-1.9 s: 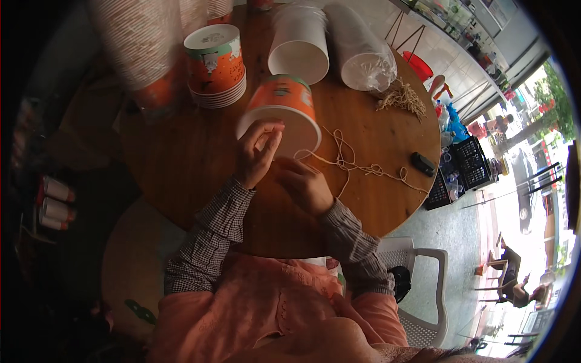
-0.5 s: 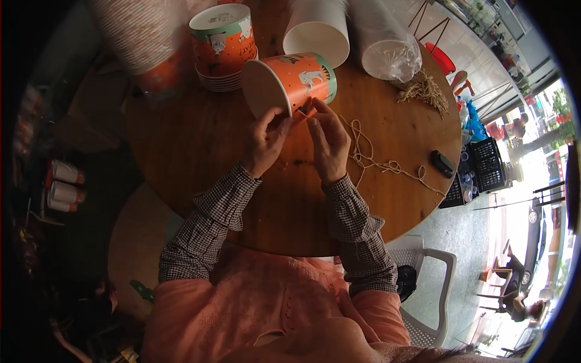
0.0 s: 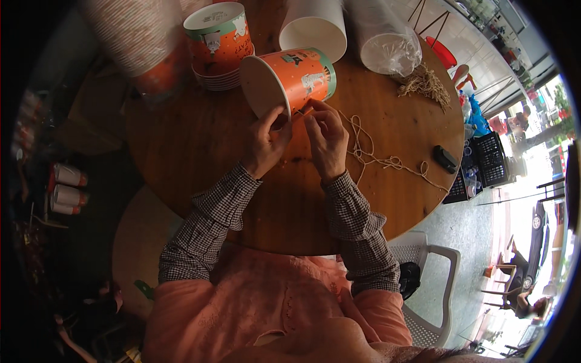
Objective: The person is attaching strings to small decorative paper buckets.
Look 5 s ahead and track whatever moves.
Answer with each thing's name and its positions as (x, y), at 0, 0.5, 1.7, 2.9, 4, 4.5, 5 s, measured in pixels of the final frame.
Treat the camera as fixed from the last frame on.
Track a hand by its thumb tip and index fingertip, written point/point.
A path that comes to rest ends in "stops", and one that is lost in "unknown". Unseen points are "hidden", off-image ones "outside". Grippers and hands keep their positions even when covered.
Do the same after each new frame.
orange paper bucket: (287, 83) (283, 87) (264, 81) (266, 90) (274, 83) (268, 82) (272, 84)
piece of beige string: (305, 112) (303, 116) (303, 116) (304, 113) (322, 108) (322, 110) (313, 128)
left hand: (292, 124)/(290, 106) (295, 127)/(297, 116) (295, 114)/(298, 106) (297, 116)/(300, 112) (309, 108)/(312, 103) (304, 114)/(304, 107) (308, 118)/(312, 113)
right hand: (310, 118)/(309, 118) (306, 120)/(310, 117) (313, 123)/(312, 117) (310, 123)/(311, 112) (326, 114)/(326, 109) (342, 113)/(345, 108) (319, 120)/(322, 114)

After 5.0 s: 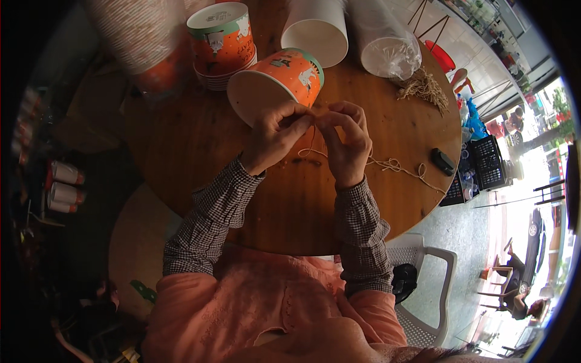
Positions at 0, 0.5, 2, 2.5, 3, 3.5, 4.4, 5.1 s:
orange paper bucket: (275, 85) (279, 85) (275, 84) (281, 87) (275, 85) (270, 82) (267, 87) (282, 100)
piece of beige string: (314, 130) (311, 126) (311, 127) (313, 125) (310, 121) (304, 116) (299, 130) (313, 167)
left hand: (310, 119)/(314, 115) (311, 114)/(314, 116) (306, 119)/(307, 118) (308, 114)/(315, 118) (308, 114)/(310, 113) (298, 107)/(301, 106) (297, 122)/(305, 128) (315, 141)/(322, 148)
right hand: (321, 122)/(323, 115) (321, 119)/(320, 115) (318, 124)/(321, 118) (316, 119)/(317, 114) (319, 118)/(316, 114) (314, 119)/(309, 123) (310, 123)/(309, 127) (309, 195)/(311, 192)

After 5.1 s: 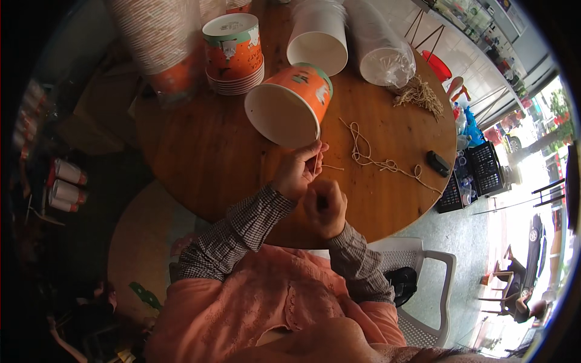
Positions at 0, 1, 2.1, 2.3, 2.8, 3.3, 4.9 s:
orange paper bucket: (289, 103) (370, 147) (356, 160) (358, 161) (358, 157) (381, 168) (272, 229)
piece of beige string: (316, 163) (316, 209) (341, 218) (336, 230) (329, 237) (324, 232) (279, 280)
left hand: (317, 140)/(324, 147) (332, 167)/(338, 175) (341, 213)/(348, 216) (342, 208)/(348, 212) (348, 203)/(353, 207) (336, 177)/(345, 188) (281, 286)/(276, 281)
right hand: (312, 189)/(315, 184) (324, 221)/(327, 214) (344, 231)/(343, 233) (340, 243)/(341, 243) (325, 264)/(326, 258) (323, 271)/(316, 261) (294, 285)/(288, 274)

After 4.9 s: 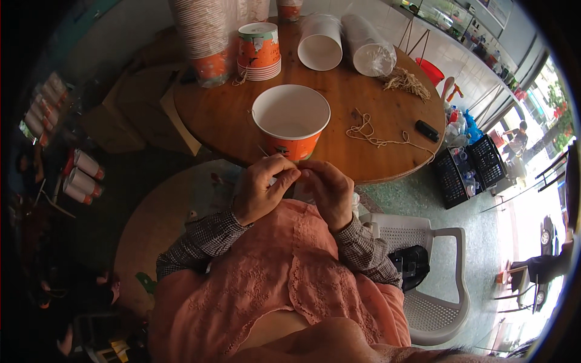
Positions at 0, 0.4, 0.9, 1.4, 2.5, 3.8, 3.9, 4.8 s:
orange paper bucket: (291, 121) (291, 121) (291, 121) (291, 121) (281, 127) (299, 121) stops
piece of beige string: (296, 166) (295, 178) (299, 177) (299, 183) (310, 123) (321, 144) stops
left hand: (297, 170)/(293, 170) (290, 170)/(287, 173) (299, 177)/(294, 176) (296, 180)/(295, 177) (239, 109)/(237, 113) (310, 141)/(313, 134) (311, 140)/(314, 134) (310, 141)/(306, 139)
right hand: (308, 170)/(304, 160) (311, 177)/(309, 173) (305, 184)/(306, 178) (306, 186)/(308, 184) (378, 100)/(373, 101) (326, 149)/(326, 148) stops

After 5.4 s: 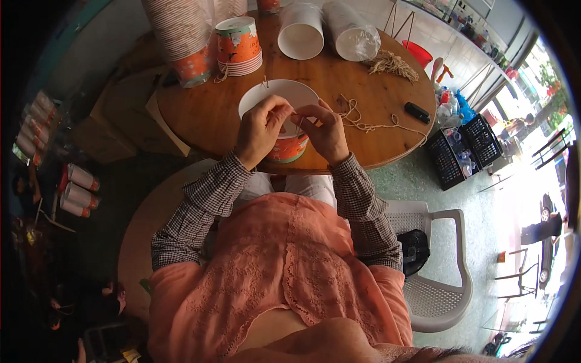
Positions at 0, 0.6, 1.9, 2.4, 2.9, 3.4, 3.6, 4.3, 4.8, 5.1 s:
orange paper bucket: (281, 118) (279, 117) (281, 120) (283, 122) (287, 121) (295, 120) (293, 122) (291, 122) stops
piece of beige string: (294, 113) (299, 116) (309, 124) (298, 126) (301, 117) (302, 108) (302, 111) (302, 123) (296, 109) (304, 123)
left hand: (289, 111)/(287, 110) (302, 123)/(297, 112) (303, 125)/(304, 122) (299, 115)/(301, 112) (299, 115)/(301, 106) (300, 117)/(301, 111) (301, 118)/(302, 112) (300, 116)/(303, 115) (301, 112)/(310, 118) (305, 117)/(312, 120)
right hand: (297, 122)/(299, 115) (304, 113)/(305, 111) (319, 120)/(318, 119) (310, 126)/(310, 123) (312, 116)/(306, 113) (312, 124)/(309, 121) (313, 122)/(313, 120) (312, 123)/(309, 120) (312, 121)/(312, 112) (318, 119)/(314, 115)

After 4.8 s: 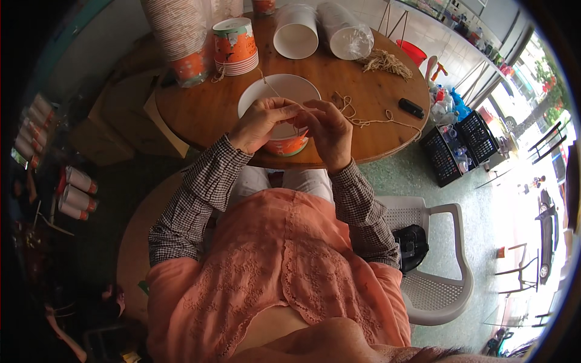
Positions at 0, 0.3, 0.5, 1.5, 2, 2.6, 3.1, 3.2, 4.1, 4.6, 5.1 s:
orange paper bucket: (281, 112) (283, 113) (287, 115) (289, 113) (302, 119) (307, 120) (314, 129) (314, 128) (307, 125) (301, 125) (298, 127)
piece of beige string: (291, 103) (300, 115) (301, 117) (297, 119) (306, 114) (307, 115) (308, 102) (308, 102) (299, 100) (297, 98) (292, 104)
left hand: (296, 105)/(305, 110) (300, 109)/(307, 112) (298, 112)/(301, 110) (287, 128)/(291, 123) (299, 119)/(298, 113) (297, 121)/(293, 119) (309, 110)/(308, 104) (309, 109)/(308, 106) (298, 105)/(296, 101) (296, 100)/(296, 96) (283, 114)/(282, 114)
right hand: (307, 113)/(307, 105) (313, 111)/(309, 108) (312, 112)/(310, 110) (311, 109)/(311, 106) (310, 92)/(310, 92) (309, 87)/(316, 81) (303, 85)/(311, 80) (302, 85)/(310, 80) (306, 75)/(310, 73) (294, 80)/(303, 76) (297, 74)/(302, 70)

